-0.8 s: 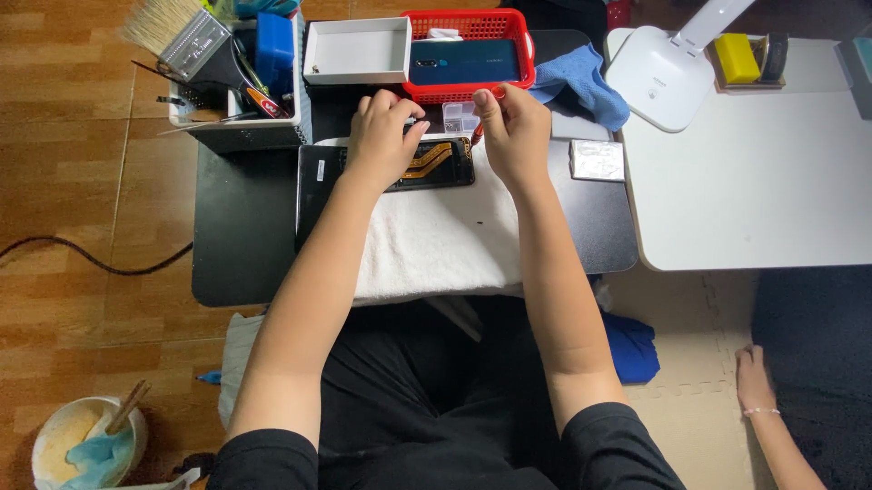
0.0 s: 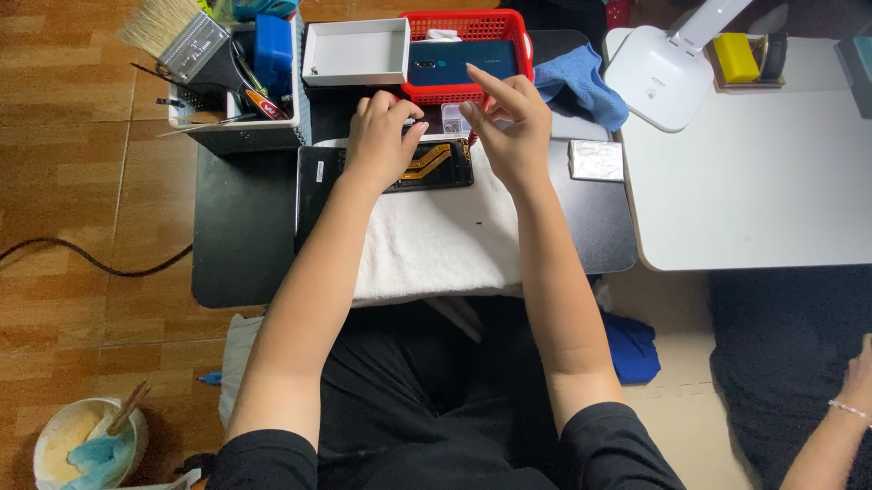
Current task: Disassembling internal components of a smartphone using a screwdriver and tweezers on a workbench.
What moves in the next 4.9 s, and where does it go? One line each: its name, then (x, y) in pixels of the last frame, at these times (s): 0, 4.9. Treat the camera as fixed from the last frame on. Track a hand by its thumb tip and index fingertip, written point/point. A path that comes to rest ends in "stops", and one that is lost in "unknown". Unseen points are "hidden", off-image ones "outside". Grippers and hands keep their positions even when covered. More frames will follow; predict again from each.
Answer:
left hand: (424, 126)/(419, 116) outside/(529, 475)
right hand: (461, 102)/(471, 69) (490, 88)/(487, 55)

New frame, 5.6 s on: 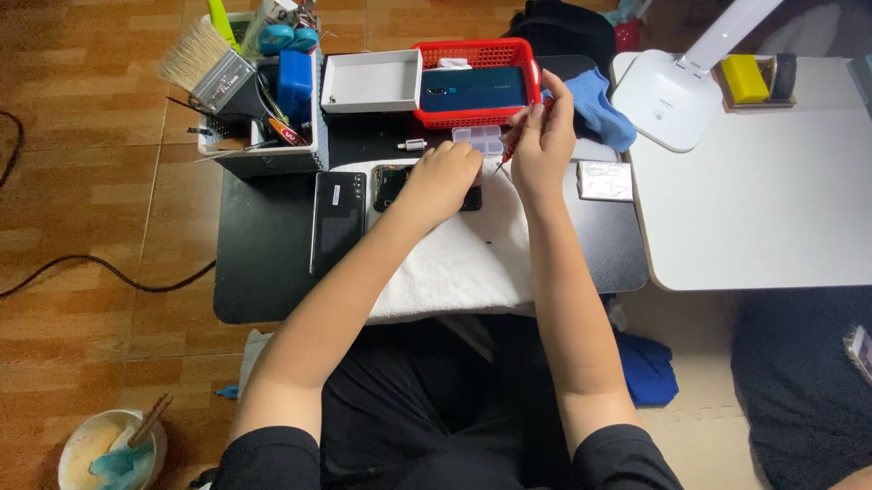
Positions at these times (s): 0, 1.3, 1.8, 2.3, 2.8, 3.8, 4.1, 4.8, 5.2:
red precision screwdriver: (511, 147) (504, 148) (482, 152) stops
left hand: (452, 175)/(466, 178) (460, 142)/(458, 141) (441, 161)/(438, 163) stops
right hand: (539, 104)/(540, 77) (521, 108)/(520, 86) (489, 117)/(483, 111) (488, 121)/(483, 115) (489, 124)/(481, 112) (472, 135)/(468, 104) (468, 133)/(467, 100) stops

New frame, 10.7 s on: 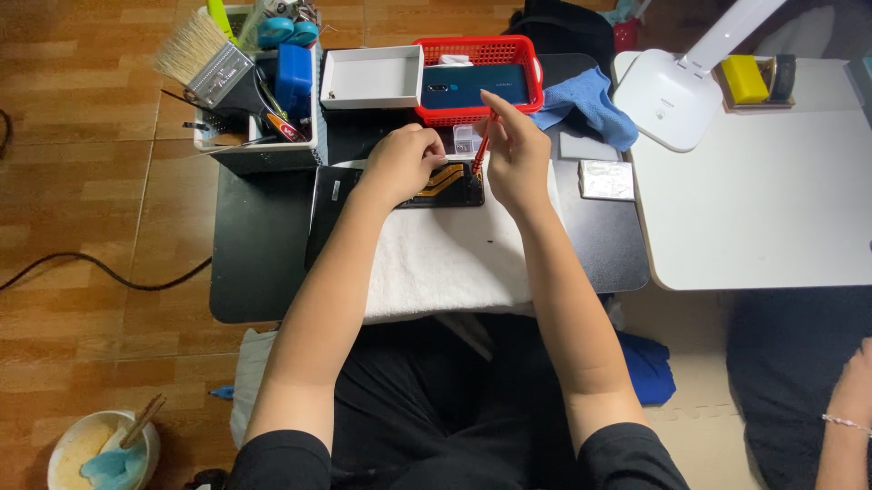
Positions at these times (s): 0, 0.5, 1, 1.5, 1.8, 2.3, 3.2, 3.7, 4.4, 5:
right hand: (491, 124)/(484, 94) (492, 125)/(482, 93) (459, 139)/(460, 108) (462, 136)/(460, 111) (476, 126)/(469, 98) (475, 132)/(474, 99) (474, 132)/(474, 98) (476, 130)/(470, 97) (479, 129)/(469, 95) (467, 133)/(466, 102)

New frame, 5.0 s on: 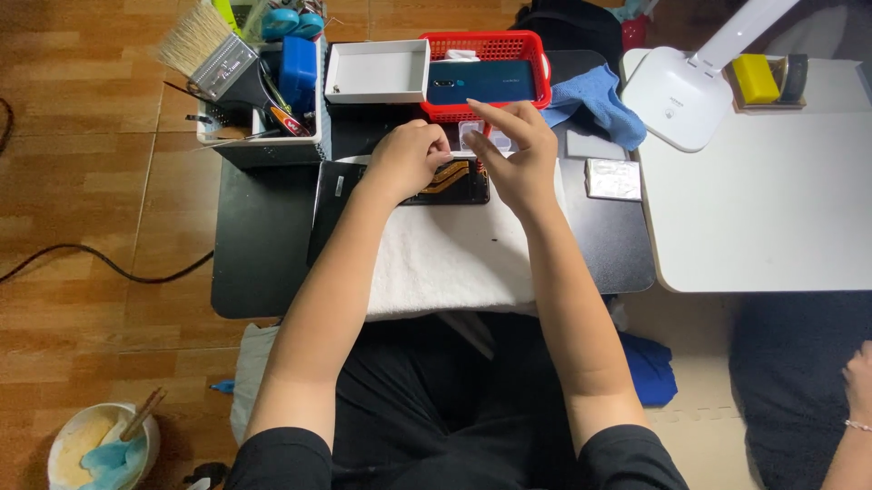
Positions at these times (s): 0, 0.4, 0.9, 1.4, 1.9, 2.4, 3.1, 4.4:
red precision screwdriver: (484, 142) (483, 143) (483, 145) (487, 142) (496, 140) (503, 142) stops
left hand: (447, 155)/(444, 157) (447, 156)/(442, 159) (448, 155)/(444, 158) (447, 153)/(442, 159) (465, 169)/(464, 163) (477, 180)/(470, 180) (484, 171)/(467, 173) (452, 156)/(450, 159)
right hand: (474, 130)/(474, 98) (472, 134)/(471, 103) (477, 129)/(470, 98) (479, 123)/(475, 93) (509, 113)/(499, 90) (521, 110)/(518, 82) (520, 113)/(516, 82) (512, 114)/(508, 89)

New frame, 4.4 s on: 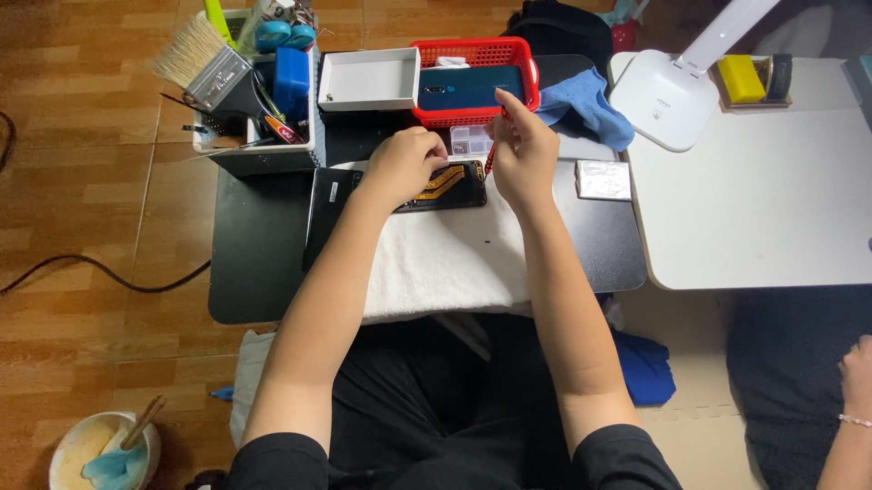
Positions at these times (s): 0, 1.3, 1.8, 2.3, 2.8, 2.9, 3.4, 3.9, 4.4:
right hand: (500, 117)/(495, 93) (490, 126)/(483, 97) (496, 123)/(481, 92) (473, 127)/(480, 95) (492, 124)/(485, 89) (495, 120)/(484, 90) (468, 127)/(480, 94) (490, 120)/(490, 91) (492, 119)/(485, 91)

